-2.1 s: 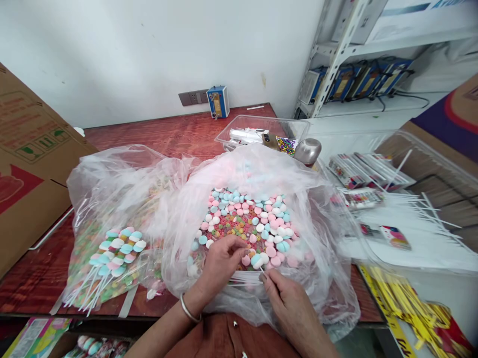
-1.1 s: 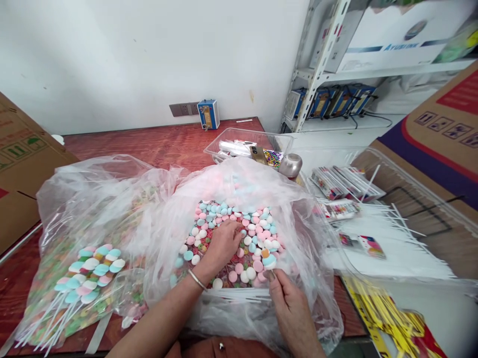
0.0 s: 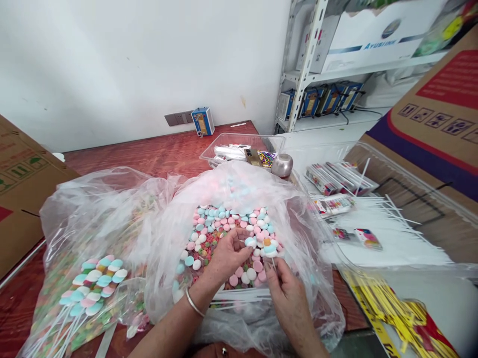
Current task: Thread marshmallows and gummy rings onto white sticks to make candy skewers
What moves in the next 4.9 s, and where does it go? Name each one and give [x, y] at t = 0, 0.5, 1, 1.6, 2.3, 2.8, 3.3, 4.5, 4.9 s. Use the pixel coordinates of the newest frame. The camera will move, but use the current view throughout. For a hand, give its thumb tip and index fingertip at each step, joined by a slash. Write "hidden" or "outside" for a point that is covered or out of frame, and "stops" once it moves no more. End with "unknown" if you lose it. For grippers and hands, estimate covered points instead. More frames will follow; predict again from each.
marshmallow candy skewer: [270, 250] [267, 244] [255, 264] [254, 259] [254, 265] [249, 267] [238, 276] [240, 280] [246, 275]
blue and white marshmallow: [250, 242] [249, 245] [242, 238] [245, 241] [245, 255] [236, 262] [229, 268] [230, 270] [236, 264]
orange gummy ring: [267, 242] [264, 235] [251, 256] [250, 251] hidden hidden [234, 273] [236, 275] [242, 270]
left hand: [255, 247]/[252, 237] [256, 247]/[252, 241] [247, 242]/[242, 233] [248, 246]/[248, 238] [240, 239]/[250, 243] [241, 246]/[252, 259] [202, 276]/[205, 279] [212, 281]/[216, 283] [223, 254]/[219, 253]
right hand: [267, 266]/[264, 271] [267, 259]/[262, 266] [258, 278]/[252, 288] [252, 269]/[248, 272] [259, 280]/[259, 286] [250, 282]/[253, 283] [246, 284]/[249, 298] [247, 288]/[250, 303] [251, 284]/[255, 302]

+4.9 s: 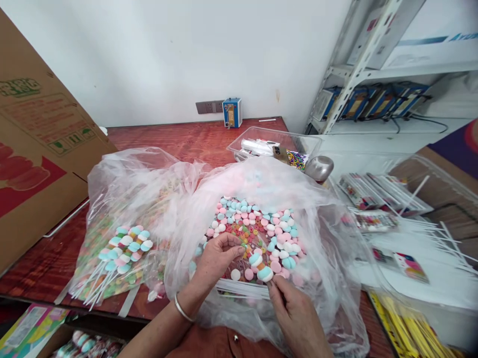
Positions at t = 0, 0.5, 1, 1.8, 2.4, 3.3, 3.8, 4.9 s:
marshmallow candy skewer: [264, 272] [262, 270] [272, 264] [301, 262] [297, 259] [282, 267] [282, 267] [269, 258]
blue and white marshmallow: [255, 260] [256, 256] [270, 253] [304, 249] [299, 245] [279, 251] [280, 252] [267, 247]
orange gummy ring: [261, 266] [259, 264] [274, 261] [302, 256] [297, 252] [280, 260] [280, 261] hidden
left hand: [245, 247]/[240, 245] [251, 242]/[247, 242] [262, 240]/[269, 240] [265, 220]/[264, 220] [267, 227]/[268, 227] [273, 236]/[267, 227] [274, 239]/[270, 231] [262, 225]/[265, 236]
right hand: [270, 282]/[270, 300] [269, 283]/[264, 296] [277, 272]/[271, 274] [303, 272]/[297, 277] [298, 267]/[289, 271] [286, 282]/[280, 293] [284, 277]/[279, 288] [273, 272]/[266, 275]

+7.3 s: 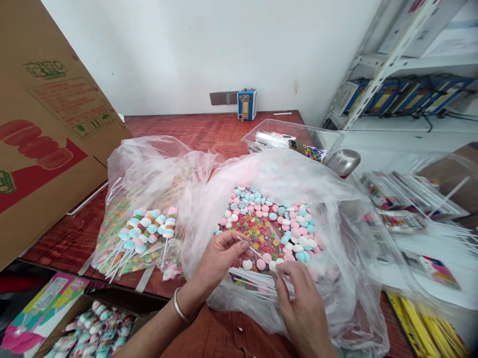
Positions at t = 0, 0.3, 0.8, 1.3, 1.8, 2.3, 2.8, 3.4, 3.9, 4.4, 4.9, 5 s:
white skewer stick: [255, 253] [289, 279] hidden hidden hidden hidden hidden hidden hidden hidden hidden hidden
marshmallow candy skewer: hidden hidden hidden hidden hidden hidden hidden [303, 275] [282, 279] [252, 237] [267, 233] [273, 234]
bunch of white sticks: [254, 280] [254, 280] [248, 279] [255, 274] [242, 258] [265, 240] [253, 288] [260, 287] [260, 287] [260, 287] [260, 287] hidden
plastic bag of marshmallows and gummy rings: [275, 229] [275, 229] [275, 229] [275, 229] [270, 234] [271, 227] [272, 238] stops
left hand: [244, 241]/[246, 241] [267, 305]/[297, 315] [225, 274]/[233, 267] [231, 253]/[234, 252] [219, 296]/[212, 301] [236, 257]/[239, 258] [220, 296]/[221, 298] [234, 226]/[239, 230] [221, 221]/[225, 220] [236, 224]/[240, 223] [241, 224]/[247, 219] [246, 222]/[252, 220]
right hand: [281, 277]/[278, 276] [296, 264]/[282, 264] [272, 294]/[262, 286] [278, 286]/[276, 275] [265, 271]/[261, 269] [278, 260]/[277, 261] [275, 301]/[269, 295] [305, 280]/[298, 276] [283, 283]/[277, 288] [264, 252]/[260, 255] [273, 245]/[270, 248] [281, 247]/[277, 251]

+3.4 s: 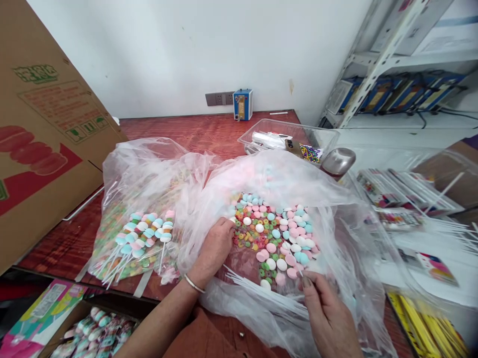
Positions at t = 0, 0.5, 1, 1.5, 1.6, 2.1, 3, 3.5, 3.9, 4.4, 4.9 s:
marshmallow candy skewer: [302, 275] [281, 280] [250, 238] [266, 233] [271, 234] [302, 257] [303, 260] [305, 251] [311, 243] [286, 247] [290, 251]
white and pale blue marshmallow: hidden hidden hidden hidden hidden hidden hidden [283, 215] [288, 236] [277, 224] [282, 232]
left hand: [232, 228]/[238, 231] [218, 223]/[223, 222] [234, 225]/[239, 224] [239, 225]/[245, 220] [244, 223]/[250, 220] [265, 217]/[269, 213] [275, 212]/[280, 209] [281, 218]/[283, 214] [296, 246]/[294, 234] [279, 233]/[281, 221] [282, 240]/[287, 230]
right hand: [304, 280]/[296, 276] [282, 283]/[276, 289] [263, 253]/[259, 256] [272, 246]/[269, 249] [279, 247]/[275, 252] [302, 266]/[297, 272] [305, 267]/[296, 269] [309, 258]/[299, 260] [300, 237]/[292, 238] [294, 266]/[278, 255] [292, 259]/[279, 261]

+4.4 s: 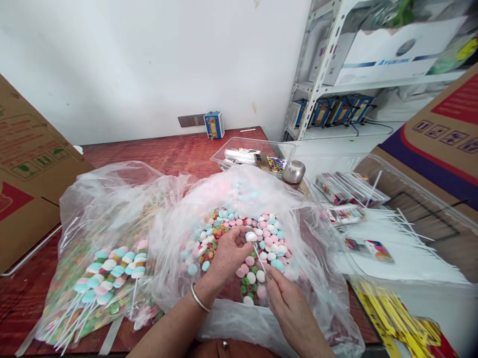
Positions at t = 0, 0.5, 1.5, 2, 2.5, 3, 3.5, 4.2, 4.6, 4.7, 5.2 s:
marshmallow candy skewer: [260, 259] [264, 262] [243, 269] [234, 267] [239, 269] [240, 267] [248, 264] [256, 262] [267, 263] [268, 263] [286, 257]
white and pale blue marshmallow: [251, 237] [256, 244] [242, 268] [233, 267] [238, 268] [239, 265] [247, 263] [257, 263] [267, 263] [268, 263] [286, 257]
green gummy ring: hidden hidden hidden [226, 254] [230, 255] [234, 256] [243, 259] [254, 256] [264, 257] [265, 256] [285, 250]
left hand: [253, 246]/[254, 233] [256, 252]/[261, 241] [212, 243]/[215, 240] [224, 255]/[225, 253] [220, 245]/[225, 242] [232, 253]/[235, 250] [239, 258]/[243, 256] [212, 233]/[217, 227] [232, 225]/[233, 223] [237, 223]/[237, 221] [242, 228]/[241, 224]
right hand: [267, 276]/[254, 268] [265, 270]/[255, 275] [248, 280]/[251, 295] [241, 279]/[241, 294] [245, 279]/[245, 293] [246, 276]/[243, 291] [254, 277]/[247, 280] [258, 270]/[261, 286] [268, 271]/[271, 288] [269, 270]/[273, 288] [285, 265]/[281, 281]

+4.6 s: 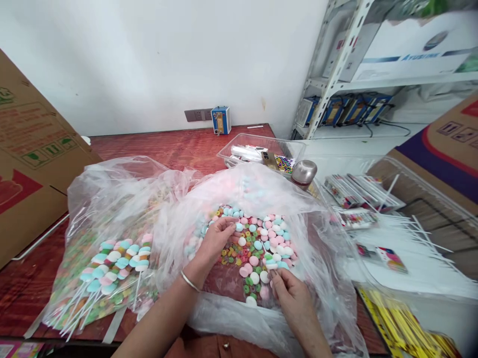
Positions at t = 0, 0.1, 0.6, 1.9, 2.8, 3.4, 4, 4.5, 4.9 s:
marshmallow candy skewer: [271, 265] [273, 264] [292, 260] outside [280, 254] [292, 258] [265, 272] stops
white and pale blue marshmallow: [271, 265] [273, 264] [292, 260] outside [279, 255] [291, 257] [266, 273] stops
blue marshmallow: hidden hidden hidden hidden [246, 249] [274, 267] [250, 241] [254, 245] [256, 249]
green gummy ring: [268, 258] [270, 257] [290, 252] outside [327, 297] [291, 250] [262, 265] stops
left hand: [236, 224]/[237, 222] [242, 222]/[242, 220] [247, 227]/[246, 223] [263, 244]/[261, 235] [249, 254]/[253, 246] [280, 278]/[281, 262] [253, 248]/[250, 240] [254, 253]/[254, 241] [253, 257]/[259, 247]
right hand: [272, 272]/[275, 289] [273, 272]/[276, 290] [290, 268]/[285, 283] outside [277, 265]/[283, 262] [277, 265]/[272, 256] [270, 290]/[264, 300] [269, 289]/[261, 306] [263, 287]/[255, 293]

